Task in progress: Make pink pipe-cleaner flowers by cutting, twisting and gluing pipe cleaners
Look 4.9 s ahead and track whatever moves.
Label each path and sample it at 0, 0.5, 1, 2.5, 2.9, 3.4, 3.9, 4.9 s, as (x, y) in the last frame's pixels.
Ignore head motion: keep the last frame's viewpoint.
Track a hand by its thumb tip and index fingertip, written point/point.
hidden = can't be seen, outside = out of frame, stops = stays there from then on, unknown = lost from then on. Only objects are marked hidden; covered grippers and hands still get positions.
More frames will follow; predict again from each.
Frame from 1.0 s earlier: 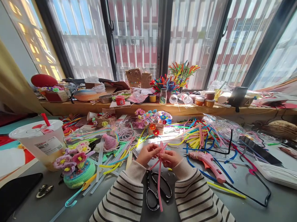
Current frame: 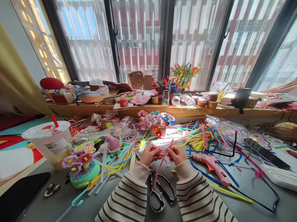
left hand: (162, 147)/(159, 150) (164, 151)/(163, 152) (168, 156)/(165, 159) (162, 149)/(163, 151) (163, 151)/(163, 152) (162, 150)/(162, 149) (161, 148)/(159, 147) (159, 145)/(160, 144)
right hand: (166, 148)/(168, 153) (167, 149)/(169, 154) (168, 147)/(169, 152) (162, 152)/(165, 158) (160, 153)/(165, 159) (161, 153)/(164, 158) (166, 149)/(167, 154) (166, 149)/(167, 154)

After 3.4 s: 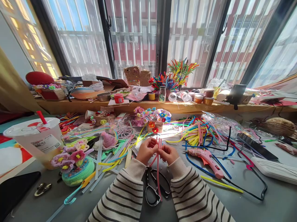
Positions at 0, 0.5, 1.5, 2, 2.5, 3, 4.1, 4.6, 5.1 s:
pink pipe-cleaner bundle: (159, 151) (162, 148) (163, 148) (164, 147) (164, 148) (164, 150) (159, 148) (161, 142) (167, 136)
left hand: (158, 146)/(158, 145) (157, 144)/(155, 143) (154, 141)/(156, 140) (158, 145)/(155, 145) (163, 152)/(162, 151) (163, 152)/(164, 154) (160, 146)/(158, 145) (159, 145)/(160, 142) (156, 142)/(159, 138)
right hand: (157, 149)/(160, 154) (162, 145)/(163, 150) (162, 145)/(163, 150) (165, 143)/(166, 147) (163, 144)/(164, 147) (166, 142)/(164, 144) (166, 142)/(166, 143) (168, 141)/(169, 142) (174, 139)/(175, 140)

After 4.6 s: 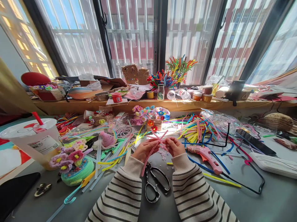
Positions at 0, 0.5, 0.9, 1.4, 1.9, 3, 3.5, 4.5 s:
pink pipe-cleaner bundle: (160, 141) (165, 134) (156, 140) (156, 142) (157, 141) (156, 143) (155, 144) (157, 144)
right hand: (167, 138)/(168, 140) (172, 137)/(174, 138) (162, 143)/(161, 142) (164, 141)/(164, 141) (164, 140)/(164, 140) (158, 146)/(158, 146) (158, 146)/(158, 148) (162, 142)/(162, 143)

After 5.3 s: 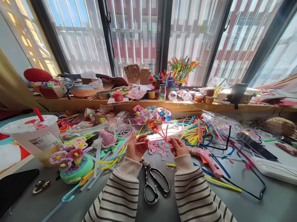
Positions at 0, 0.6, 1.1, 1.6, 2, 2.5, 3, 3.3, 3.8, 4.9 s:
pink pipe-cleaner bundle: (166, 139) (163, 146) (160, 154) (161, 157) (163, 159) (154, 145) (159, 148) (154, 144) (155, 145) (157, 145)
left hand: (137, 132)/(146, 136) (156, 142)/(160, 147) (160, 151)/(161, 151) (164, 155)/(163, 158) (165, 156)/(164, 161) (157, 142)/(158, 143) (161, 146)/(160, 150) (155, 140)/(155, 143) (156, 141)/(156, 143) (158, 143)/(156, 143)
right hand: (172, 138)/(171, 139) (169, 142)/(168, 143) (165, 143)/(164, 144) (165, 143)/(160, 147) (161, 145)/(163, 150) (169, 139)/(167, 139) (165, 142)/(164, 143) (160, 146)/(160, 142) (160, 145)/(158, 145) (161, 142)/(163, 142)

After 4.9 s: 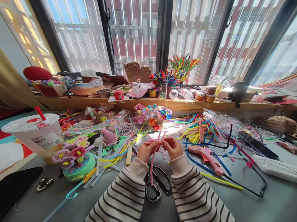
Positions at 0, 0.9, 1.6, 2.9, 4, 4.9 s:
right hand: (163, 140)/(164, 141) (162, 140)/(162, 141) (162, 143)/(161, 139) (161, 142)/(161, 143) (163, 143)/(162, 142) (162, 143)/(165, 150)

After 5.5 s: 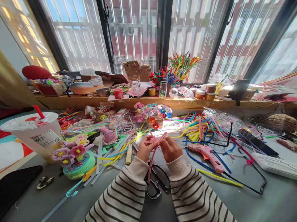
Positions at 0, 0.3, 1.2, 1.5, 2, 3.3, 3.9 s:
pink pipe-cleaner bundle: (158, 143) (160, 143) (158, 144) (155, 143) (157, 142) (172, 138) (159, 142)
left hand: (159, 141)/(154, 137) (160, 143)/(159, 139) (158, 141)/(152, 140) (157, 141)/(150, 141) (158, 140)/(151, 137) (163, 142)/(165, 139) (161, 142)/(162, 140)
right hand: (161, 143)/(159, 145) (163, 143)/(164, 146) (160, 142)/(160, 144) (159, 143)/(158, 146) (163, 142)/(161, 143) (175, 135)/(176, 136) (163, 140)/(164, 141)

